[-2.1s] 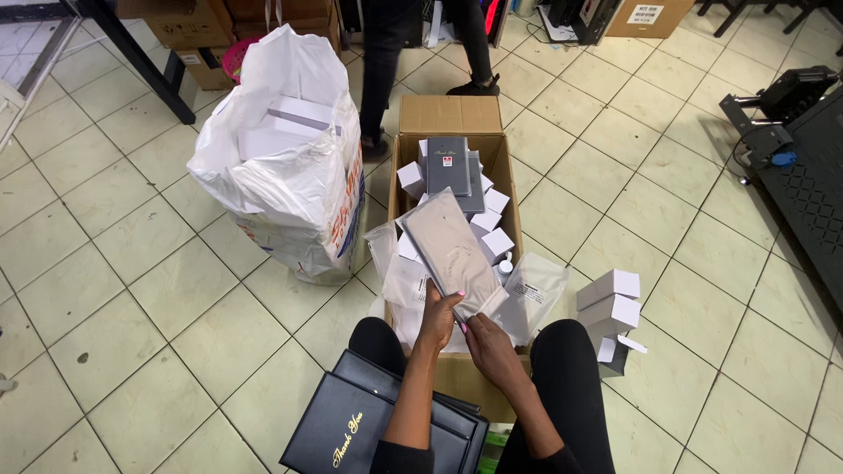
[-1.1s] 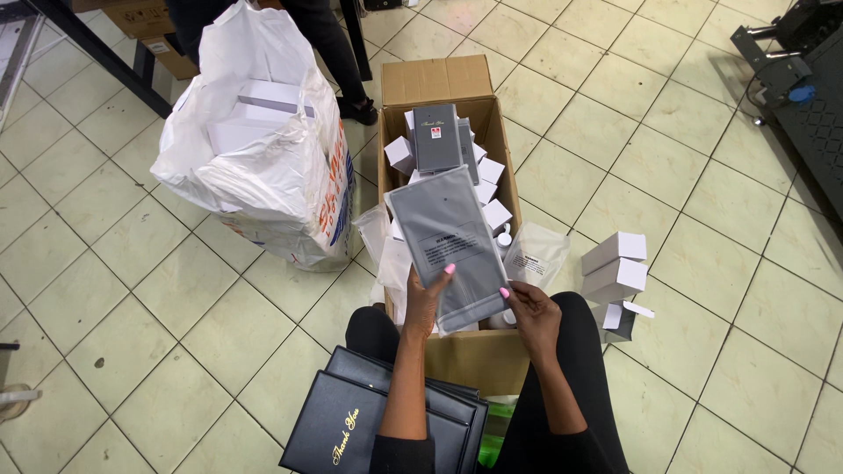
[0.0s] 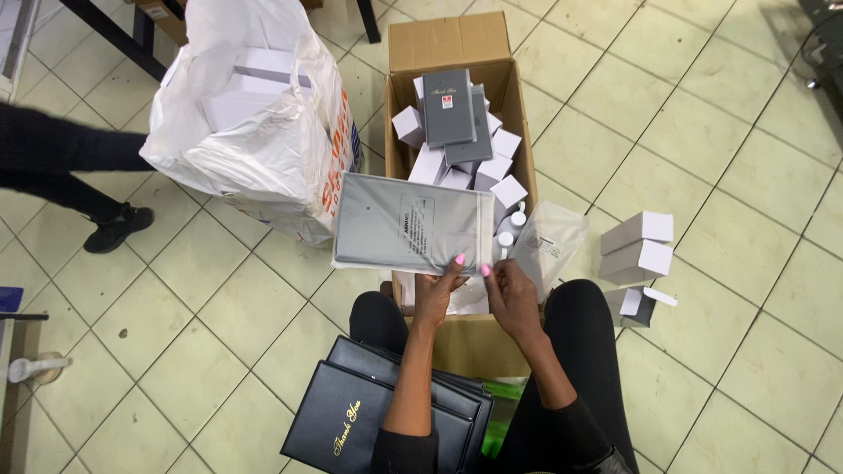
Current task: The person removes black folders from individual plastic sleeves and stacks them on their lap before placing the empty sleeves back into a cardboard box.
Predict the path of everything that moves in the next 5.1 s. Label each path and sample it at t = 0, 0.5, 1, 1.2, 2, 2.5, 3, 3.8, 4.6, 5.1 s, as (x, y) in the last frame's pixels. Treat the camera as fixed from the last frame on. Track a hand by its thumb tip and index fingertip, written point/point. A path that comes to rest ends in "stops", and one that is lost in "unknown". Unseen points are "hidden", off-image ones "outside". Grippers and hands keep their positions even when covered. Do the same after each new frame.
black Thank You folder: (411, 225) (416, 235) (412, 231) (423, 232) (440, 244) (422, 230) (445, 215) (395, 251) (412, 262) (429, 270)
clear plastic sleeve: (415, 225) (420, 236) (415, 231) (427, 232) (441, 244) (424, 230) (447, 216) (399, 249) (416, 261) (433, 268)
left hand: (465, 260)/(443, 240) (468, 272)/(440, 250) (465, 269)/(440, 250) (477, 285)/(455, 261) (470, 263)/(468, 277) (469, 268)/(468, 278) (466, 259)/(466, 277) (466, 265)/(443, 245) (482, 263)/(462, 251) (478, 260)/(469, 247)
right hand: (483, 270)/(493, 276) (483, 274)/(485, 278) (491, 263)/(488, 258) (498, 263)/(491, 268) (506, 264)/(512, 270) (495, 262)/(503, 247) (499, 267)/(498, 250) (488, 271)/(488, 266) (489, 271)/(488, 274) (496, 265)/(496, 263)

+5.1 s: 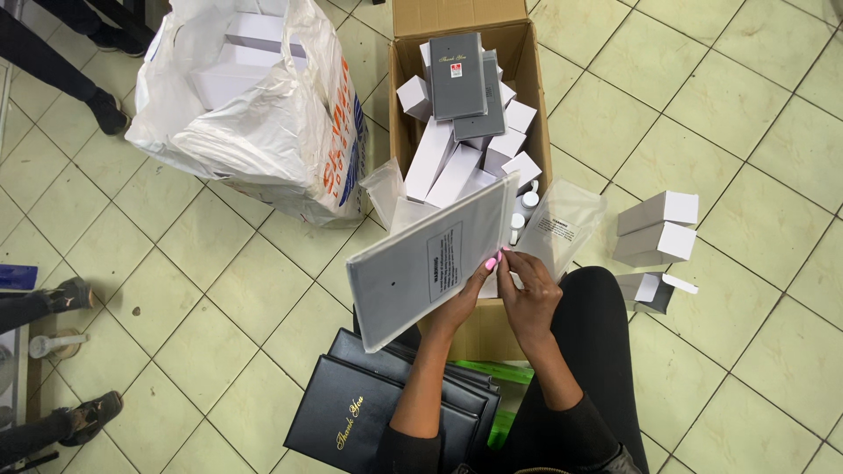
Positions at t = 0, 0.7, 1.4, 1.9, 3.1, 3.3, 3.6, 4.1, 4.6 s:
black Thank You folder: (429, 262) (462, 282) (468, 277) (450, 258) (453, 292) (471, 287) (481, 279) stops
clear plastic sleeve: (433, 261) (466, 280) (470, 276) (454, 257) (455, 289) (474, 284) (482, 274) stops
left hand: (481, 254)/(472, 238) (498, 278)/(497, 254) (485, 278)/(495, 255) (463, 261)/(482, 240) (480, 279)/(503, 250) (470, 268)/(475, 231) (447, 250)/(441, 225) (432, 248)/(428, 232) (453, 251)/(439, 226)
right hand: (502, 256)/(502, 254) (554, 249)/(557, 230) (513, 256)/(518, 242) (491, 257)/(493, 272) (513, 248)/(517, 257) (560, 233)/(554, 241) (500, 250)/(496, 238) (500, 249)/(495, 249) (498, 251)/(518, 243)

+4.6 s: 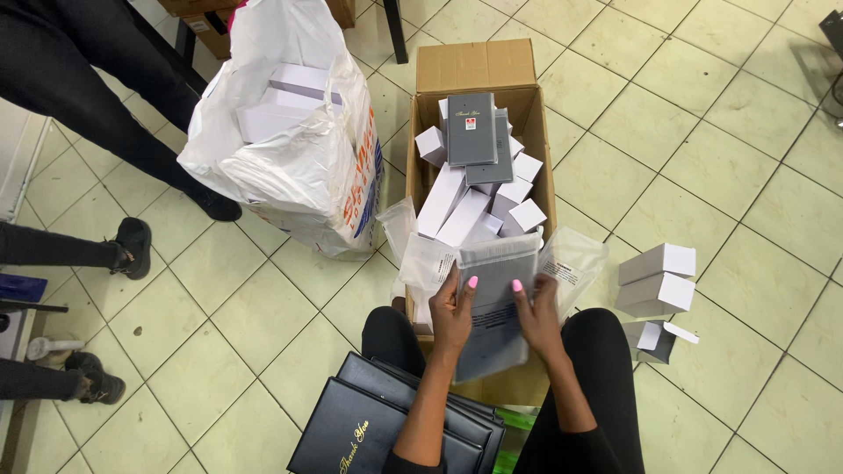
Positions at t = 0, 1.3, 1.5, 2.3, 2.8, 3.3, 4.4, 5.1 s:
black Thank You folder: (497, 311) (471, 312) (461, 320) (465, 318) (465, 321) (465, 322) (470, 315) (481, 318)
clear plastic sleeve: (497, 305) (474, 309) (464, 317) (468, 316) (468, 319) (468, 320) (473, 313) (484, 316)
left hand: (469, 281)/(457, 257) (474, 298)/(486, 270) (485, 300)/(499, 273) (484, 299)/(502, 272) (490, 303)/(511, 274) (486, 303)/(504, 277) (472, 296)/(487, 270) (480, 298)/(485, 277)
right hand: (511, 284)/(529, 278) (564, 280)/(557, 281) (495, 293)/(500, 289) (500, 296)/(499, 290) (509, 294)/(506, 299) (498, 296)/(500, 293) (561, 278)/(549, 281) (536, 283)/(542, 277)

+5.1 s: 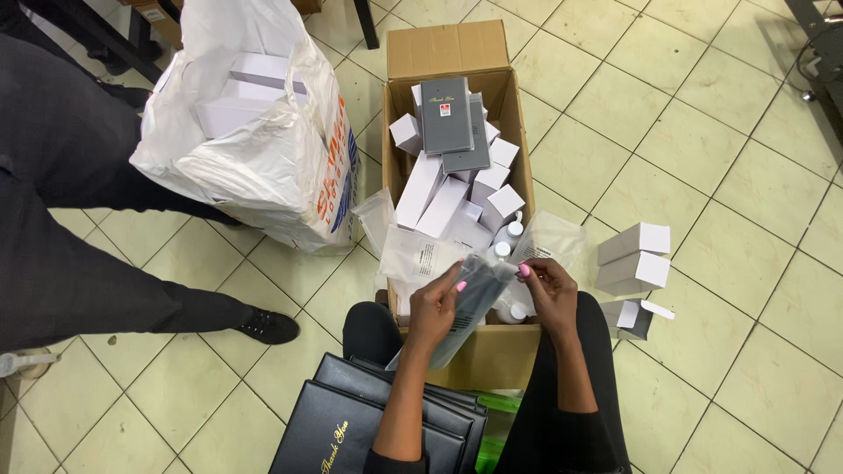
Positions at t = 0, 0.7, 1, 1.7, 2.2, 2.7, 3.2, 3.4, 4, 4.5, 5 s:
black Thank You folder: (461, 308) (478, 322) (469, 315) (480, 310) (468, 287) (472, 269) (553, 319) (590, 339) (372, 459) (388, 462) (406, 459)
clear plastic sleeve: (464, 305) (484, 316) (474, 311) (484, 303) (472, 277) (477, 261) (432, 276) (414, 277) (425, 304) (395, 322) (332, 278)
left hand: (458, 288)/(463, 266) (469, 290)/(474, 270) (458, 283)/(460, 261) (470, 286)/(472, 268) (447, 265)/(398, 239) (390, 261)/(398, 257) (337, 278)/(353, 271) (316, 284)/(325, 277) (339, 265)/(361, 243) (307, 262)/(333, 246) (225, 268)/(226, 245)
right hand: (514, 270)/(520, 263) (540, 258)/(532, 256) (521, 262)/(517, 260) (537, 265)/(534, 256) (520, 273)/(518, 268) (553, 258)/(536, 255) (639, 309)/(636, 305) (677, 327)/(666, 326) outside/(456, 451) (442, 472)/(428, 375) outside/(429, 383)

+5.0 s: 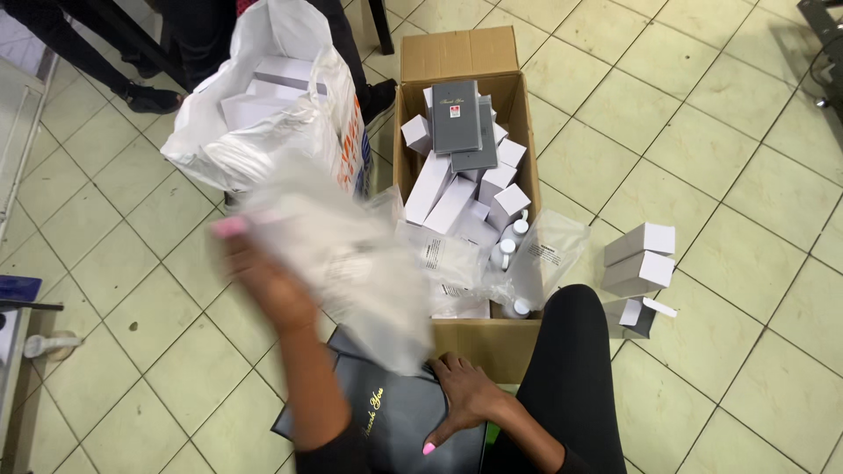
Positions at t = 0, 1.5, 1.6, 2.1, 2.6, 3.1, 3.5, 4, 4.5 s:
clear plastic sleeve: (340, 263) (401, 290) stops
black Thank You folder: (477, 138) (476, 132) (485, 156) (502, 247) (458, 260) (472, 297) (465, 285) (450, 283) (448, 286)
clear plastic sleeve: (477, 140) (476, 132) (485, 156) (502, 247) (455, 259) (472, 295) (466, 281) (453, 282) (451, 283)
left hand: (244, 240)/(245, 220) (440, 239)/(416, 227) (436, 242)/(414, 228) (432, 239)/(407, 238) (390, 245)/(393, 232) (449, 258)/(451, 244) (465, 270)/(460, 242) (462, 281)/(478, 251) (460, 280)/(484, 251)
right hand: (426, 449)/(429, 364) (476, 166)/(475, 171) (489, 191)/(497, 179) (526, 295)/(536, 275) (510, 286)/(508, 274) (500, 277)/(493, 272) (495, 275)/(515, 257) (469, 263)/(475, 272) (482, 261)/(482, 278)

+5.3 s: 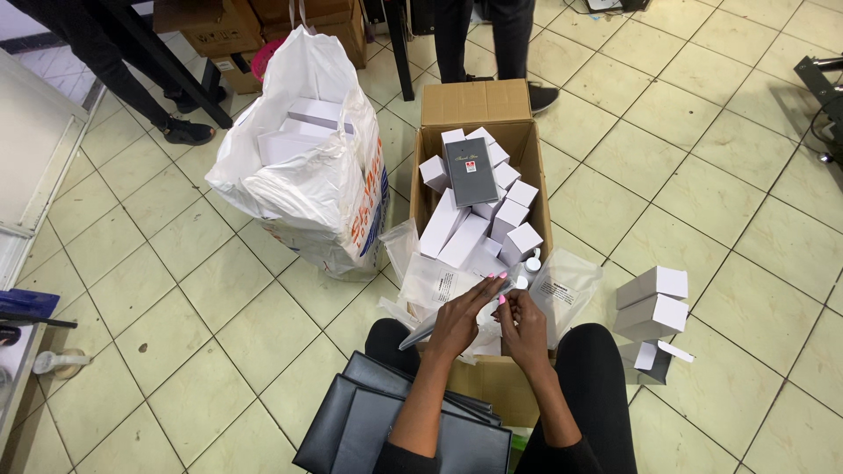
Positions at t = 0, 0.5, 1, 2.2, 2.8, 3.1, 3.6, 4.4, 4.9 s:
black Thank You folder: (458, 309) (460, 310) (458, 309) (499, 326) (503, 326) (508, 329) (512, 331) (477, 328) (472, 324)
clear plastic sleeve: (461, 308) (463, 308) (461, 308) (499, 322) (502, 322) (508, 325) (512, 327) (477, 324) (472, 320)
left hand: (471, 308)/(507, 278) (474, 310)/(510, 282) (475, 309)/(514, 281) (456, 279)/(458, 261) (457, 277)/(456, 268) (452, 279)/(458, 269) (459, 282)/(461, 274) (476, 290)/(461, 263) (469, 291)/(452, 261)
right hand: (501, 298)/(502, 301) (516, 297)/(508, 300) (516, 295)/(512, 302) (532, 288)/(521, 294) (535, 288)/(526, 296) (537, 286)/(529, 297) (537, 290)/(532, 304) (481, 296)/(492, 293) (467, 283)/(472, 288)

